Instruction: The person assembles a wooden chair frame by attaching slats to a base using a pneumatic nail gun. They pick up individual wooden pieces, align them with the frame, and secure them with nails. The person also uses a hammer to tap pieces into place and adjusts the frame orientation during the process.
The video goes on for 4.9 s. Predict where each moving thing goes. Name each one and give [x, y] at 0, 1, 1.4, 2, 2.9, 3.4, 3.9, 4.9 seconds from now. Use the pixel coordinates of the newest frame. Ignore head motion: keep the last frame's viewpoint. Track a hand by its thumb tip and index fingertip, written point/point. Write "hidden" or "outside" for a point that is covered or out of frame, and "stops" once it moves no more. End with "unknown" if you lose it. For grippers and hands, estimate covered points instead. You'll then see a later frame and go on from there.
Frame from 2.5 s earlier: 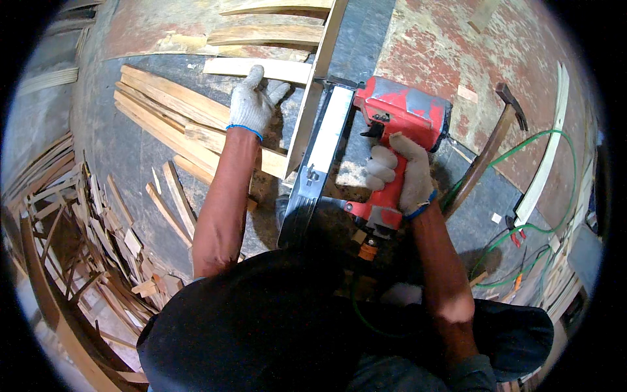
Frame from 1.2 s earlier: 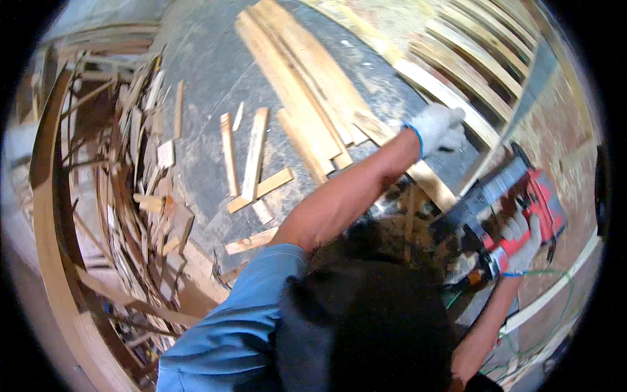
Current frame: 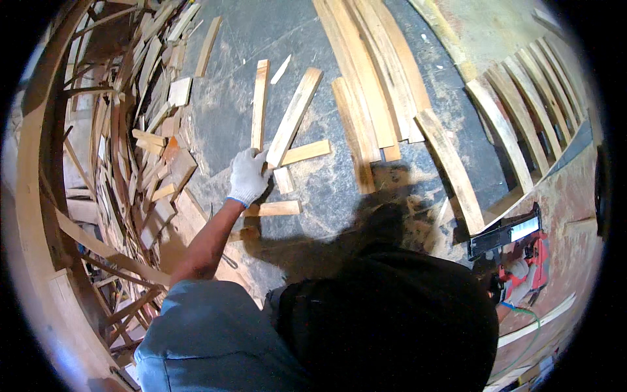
red pneumatic nail gun: [521, 260] [506, 261] [507, 268] [499, 277] [500, 278] [500, 280] stops
short wooden slat: [297, 154] [485, 173] [478, 150] stops
left hand: [269, 170]/[266, 153] [476, 164]/[498, 154] [475, 161]/[500, 155] [470, 156]/[490, 153] [471, 160]/[492, 153] [468, 159]/[489, 153] stops
right hand: [535, 262]/[525, 255] [519, 265]/[510, 269] [512, 274]/[501, 277] [498, 284]/[493, 273] [506, 280]/[497, 286] [506, 283]/[501, 273] [506, 281]/[494, 296] [503, 283]/[496, 277]

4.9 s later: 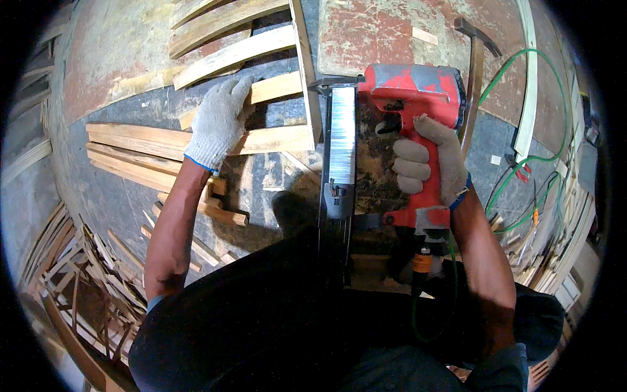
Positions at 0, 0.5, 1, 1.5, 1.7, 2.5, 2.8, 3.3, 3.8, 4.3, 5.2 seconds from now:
red pneumatic nail gun: [402, 131] [401, 131] [399, 133] [401, 133] [401, 133] [478, 55] [525, 83] [500, 128] [502, 138] stops
slatted wooden chair frame: [258, 41] [258, 41] [258, 41] [258, 41] [258, 41] [258, 41] [231, 1] outside outside outside outside
short wooden slat: [242, 96] [242, 96] [241, 96] [242, 96] [241, 96] [238, 103] [219, 108] [216, 110] [243, 117] [278, 127] hidden
left hand: [246, 108]/[247, 80] [250, 106]/[248, 79] [248, 104]/[247, 80] [245, 106]/[248, 78] [248, 105]/[248, 79] [259, 78]/[247, 54] [302, 40]/[280, 28] [284, 32]/[272, 35] [140, 56]/[160, 32] [175, 62]/[189, 37] [253, 55]/[242, 31]
right hand: [420, 113]/[399, 125] [421, 112]/[386, 123] [420, 116]/[389, 127] [422, 114]/[393, 125] [422, 113]/[396, 123] [483, 32]/[497, 64] [533, 104]/[536, 89] [493, 155]/[509, 138] [440, 146]/[449, 139] [456, 140]/[467, 138] [450, 143]/[450, 152]

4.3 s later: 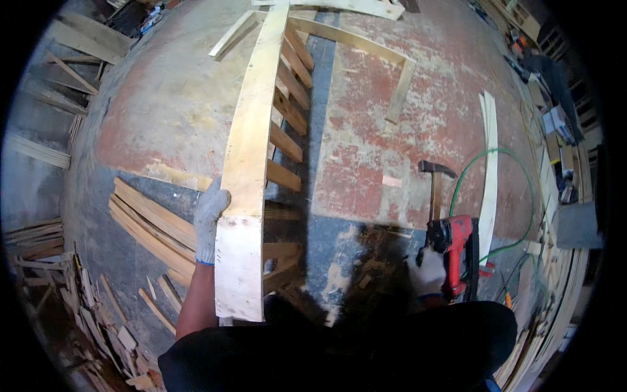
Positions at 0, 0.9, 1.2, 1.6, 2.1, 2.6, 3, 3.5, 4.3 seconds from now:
claw hammer with wooden handle: [436, 201] [431, 205] [433, 203] [432, 155] [364, 18] [357, 15] outside [364, 20] [371, 195]
slatted wooden chair frame: [257, 137] [301, 157] [311, 149] [314, 149] [318, 137] [313, 127] [311, 126] [334, 130] [314, 181]
left hand: [225, 193]/[232, 173] [272, 205]/[267, 187] [279, 201]/[275, 195] [290, 194]/[289, 199] [295, 190]/[296, 196] [305, 194]/[303, 197] [297, 192]/[302, 200] [322, 207]/[319, 199] [289, 182]/[294, 174]
right hand: [413, 257]/[424, 254] [413, 260]/[412, 267] [418, 259]/[418, 267] [419, 237]/[420, 243] [389, 68]/[402, 73] [386, 66]/[399, 70] [376, 19]/[388, 26] [394, 68]/[407, 72] [418, 250]/[421, 228]

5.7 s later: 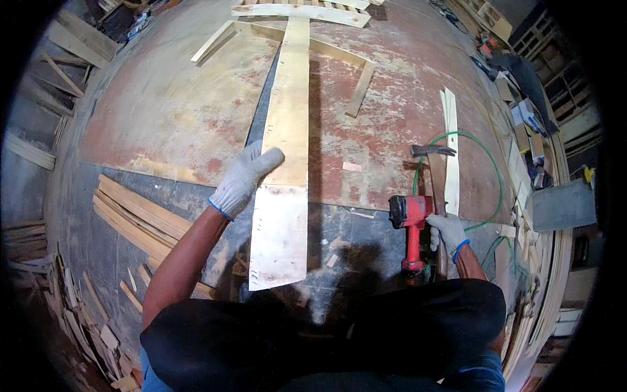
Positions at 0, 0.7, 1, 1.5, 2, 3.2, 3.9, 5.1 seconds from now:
claw hammer with wooden handle: [438, 191] [445, 217] [451, 217] stops
slatted wooden chair frame: [286, 132] [294, 150] [259, 154] [230, 158] [246, 138] [274, 155] [260, 152] [262, 141]
short wooden slat: hidden [210, 199] [170, 155] [160, 153] [154, 119] [170, 151] [168, 143] [168, 141]
left hand: [280, 151]/[284, 156] [279, 202]/[269, 193] [203, 209]/[208, 200] [178, 166]/[172, 166] [177, 136]/[178, 141] [201, 154]/[195, 153] [189, 170]/[186, 164] [231, 209]/[232, 203]
right hand: [430, 217]/[432, 224] [440, 221]/[439, 232] [440, 195]/[447, 202] [355, 154]/[359, 158] [367, 152]/[372, 153] [443, 222]/[450, 228] [450, 218]/[458, 223] [448, 225]/[460, 221]

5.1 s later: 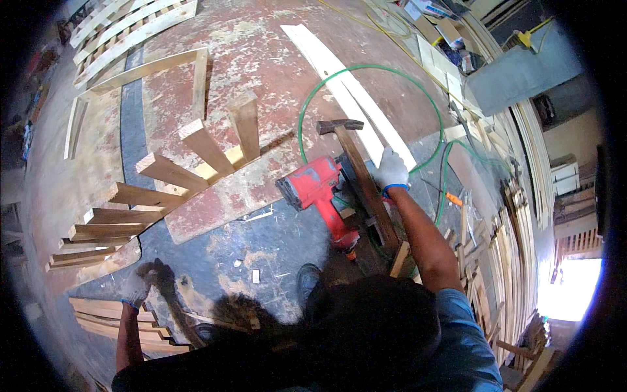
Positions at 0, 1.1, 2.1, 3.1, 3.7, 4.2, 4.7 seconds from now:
long pale plank with knot: [338, 90] [363, 119] [258, 208] [225, 221] [219, 130] [224, 122] [162, 134]
left hand: [154, 275]/[154, 267] [164, 268]/[162, 255] [193, 266]/[185, 260] [179, 267]/[188, 258] [144, 198]/[154, 190] [142, 201]/[154, 184] [106, 207]/[118, 161]
right hand: [377, 166]/[389, 153] [407, 145]/[373, 151] [368, 191]/[353, 178] [302, 154]/[258, 155] [174, 97]/[175, 109] [187, 93]/[192, 95] [122, 84]/[119, 100]

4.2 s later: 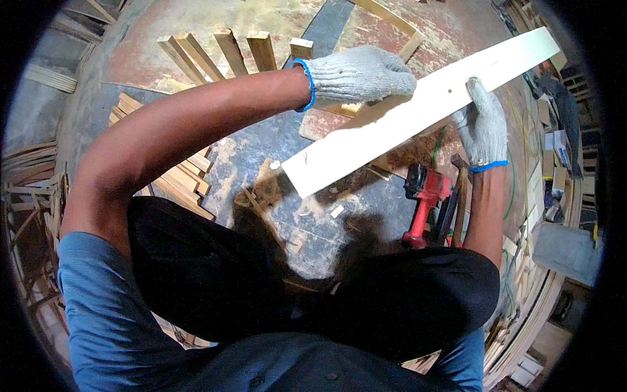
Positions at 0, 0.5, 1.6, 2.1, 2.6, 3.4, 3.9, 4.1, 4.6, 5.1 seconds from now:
long pale plank with knot: [431, 100] [403, 62] outside outside [316, 44] [336, 45] [376, 55] [384, 59] [390, 58] [402, 61]
left hand: [417, 93]/[404, 89] [413, 69]/[417, 56] [363, 2]/[369, 17] [392, 51]/[393, 64] [410, 155]/[412, 146] [377, 69]/[399, 51] [384, 77]/[410, 58] [387, 81]/[411, 61] [445, 101]/[461, 87] [448, 101]/[463, 87]
right hand: [470, 78]/[462, 78] [488, 54]/[457, 41] [391, 119]/[382, 116] [465, 69]/[474, 84] [455, 65]/[466, 75] [483, 72]/[466, 70] [475, 101]/[457, 94] [468, 102]/[458, 94] [468, 114]/[461, 102] [451, 120]/[456, 107]

